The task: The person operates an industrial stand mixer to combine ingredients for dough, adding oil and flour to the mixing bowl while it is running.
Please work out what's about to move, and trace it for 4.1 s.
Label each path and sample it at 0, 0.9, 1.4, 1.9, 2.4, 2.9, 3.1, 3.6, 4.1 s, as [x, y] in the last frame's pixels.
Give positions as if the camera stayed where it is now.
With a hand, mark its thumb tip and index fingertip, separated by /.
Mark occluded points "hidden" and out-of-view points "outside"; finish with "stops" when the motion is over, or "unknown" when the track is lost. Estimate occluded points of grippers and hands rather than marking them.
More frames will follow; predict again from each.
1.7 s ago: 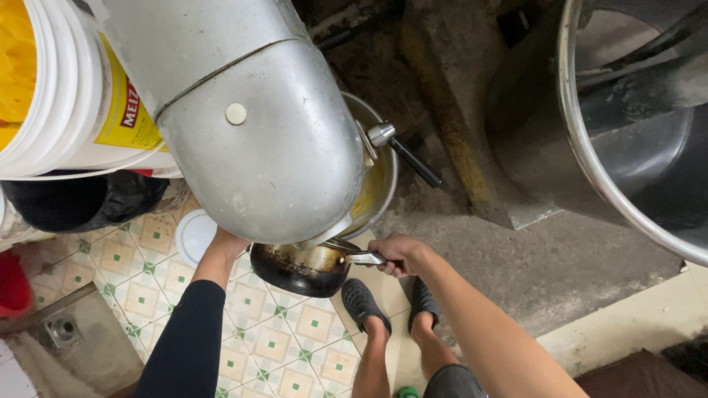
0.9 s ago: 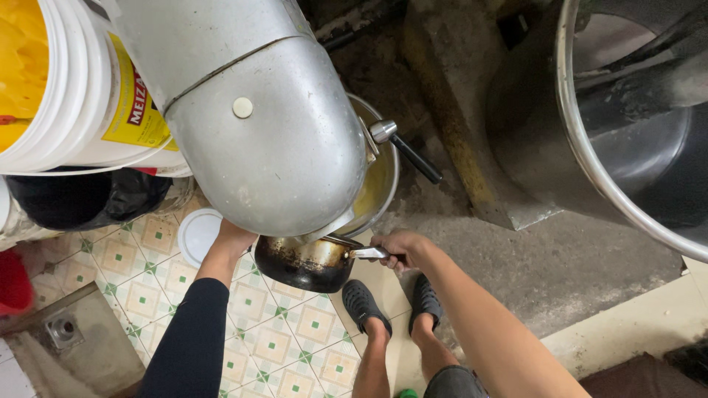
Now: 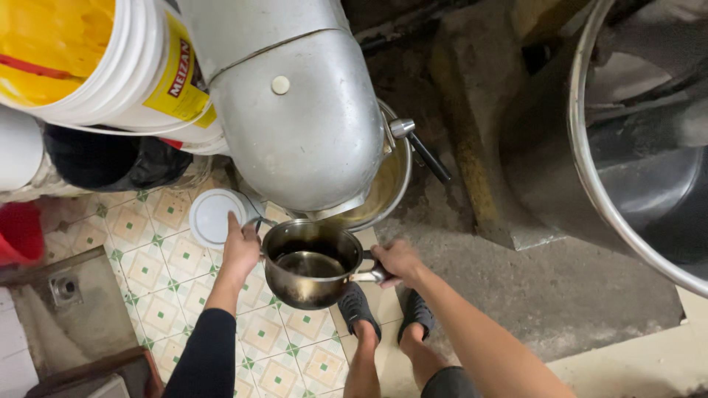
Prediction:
steel pot with two handles: [312, 264] outside hidden hidden hidden hidden hidden hidden hidden
left hand: [251, 228]/[232, 215] [398, 344]/[383, 287] unknown
right hand: [374, 247]/[376, 262] outside unknown

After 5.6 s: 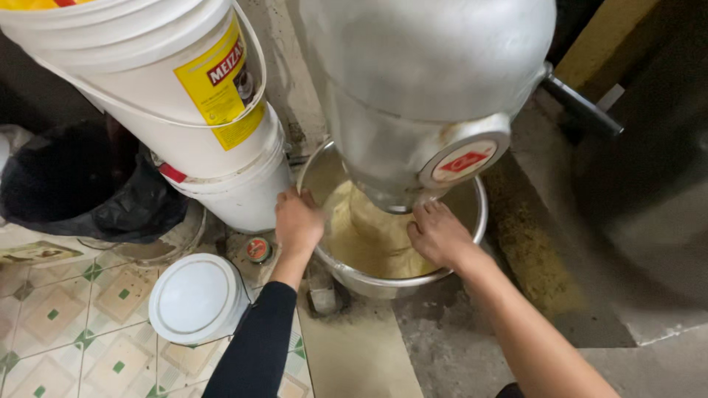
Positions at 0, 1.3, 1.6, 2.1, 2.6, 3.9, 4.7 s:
black mixer speed lever: [582, 105] [582, 105] [582, 105] [582, 105] [582, 105] [582, 105] [507, 98]
steel mixing bowl with batter: [389, 227] [384, 221] [382, 218] [382, 213] [381, 217] [376, 218] [373, 222]
mixer whisk attachment: [385, 219] [373, 232] [381, 250] [345, 233] [386, 232] [402, 269] [402, 269]
right hand: [411, 225]/[415, 209] [395, 237]/[402, 208] [384, 270]/[390, 244] [346, 268]/[342, 242] [395, 225]/[408, 200] [446, 232]/[454, 229] [498, 93]/[498, 113]

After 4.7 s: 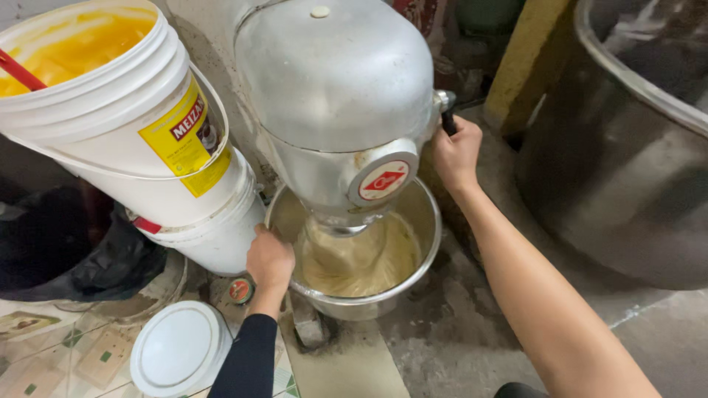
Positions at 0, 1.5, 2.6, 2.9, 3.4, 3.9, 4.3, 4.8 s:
black mixer speed lever: [448, 121] [434, 135] stops
right hand: [438, 117]/[442, 134] [435, 215]/[435, 226] [428, 216]/[431, 224] [438, 205]/[432, 217] [434, 205]/[435, 225] stops

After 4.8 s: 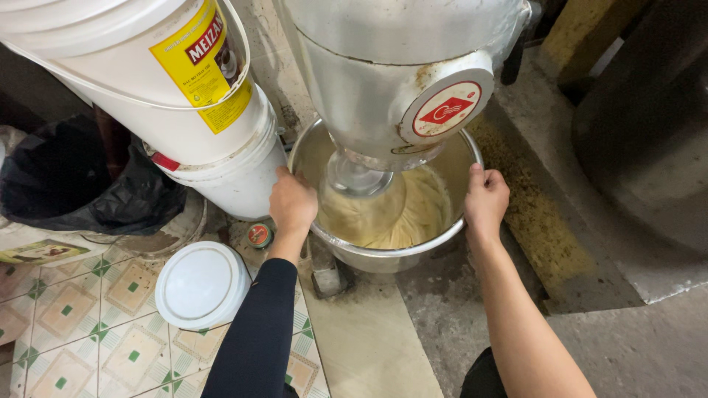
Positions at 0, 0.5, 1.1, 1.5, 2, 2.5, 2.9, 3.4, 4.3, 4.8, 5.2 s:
left hand: [301, 173]/[289, 176] [301, 173]/[290, 177] [300, 175]/[289, 179] [300, 175]/[288, 177] [301, 174]/[289, 177] [297, 176]/[285, 179] [297, 176]/[284, 176] [298, 178]/[286, 180] [294, 180]/[283, 181] [294, 179]/[284, 182] [291, 179]/[285, 191]
right hand: [478, 164]/[475, 186] [477, 165]/[473, 186] [475, 165]/[470, 186] [474, 166]/[470, 186] [475, 165]/[471, 185] [472, 165]/[467, 184] [480, 169]/[474, 181] [482, 167]/[478, 182] [477, 167]/[474, 184] [479, 169]/[473, 185] [468, 139]/[472, 152]

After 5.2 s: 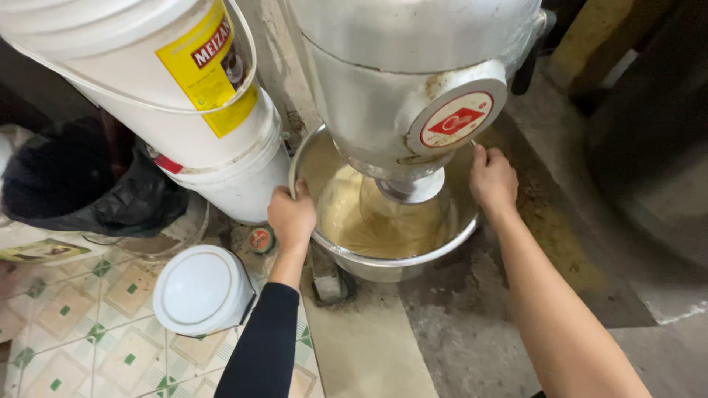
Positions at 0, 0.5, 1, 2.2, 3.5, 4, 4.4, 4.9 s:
left hand: [298, 182]/[292, 194] [299, 203]/[311, 216] [302, 206]/[317, 213] [301, 206]/[317, 215] [302, 210]/[318, 220] [303, 206]/[320, 218] [305, 208]/[321, 219] [307, 203]/[322, 215]

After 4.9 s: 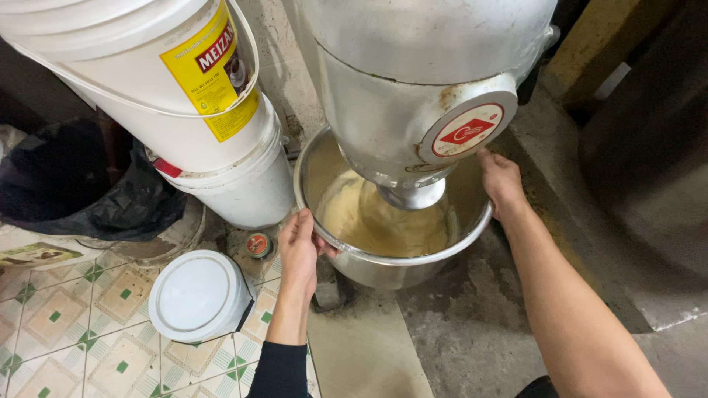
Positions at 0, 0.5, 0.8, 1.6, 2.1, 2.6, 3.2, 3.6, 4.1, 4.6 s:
steel mixing bowl with batter: [394, 210] [386, 211] [384, 212] [436, 195] stops
mixer bowl-lift crank handle: hidden hidden hidden hidden outside [412, 80] [418, 49] [419, 48] [429, 24] [435, 54]
left hand: [306, 211]/[321, 223] [306, 208]/[316, 226] [305, 201]/[302, 215] outside outside outside outside outside outside outside
right hand: [484, 151]/[472, 162] [479, 156]/[470, 168] [484, 155]/[475, 171] outside outside [426, 83]/[429, 83] [425, 52]/[428, 50] [428, 51]/[430, 48] [441, 28]/[446, 24] [435, 57]/[454, 47]

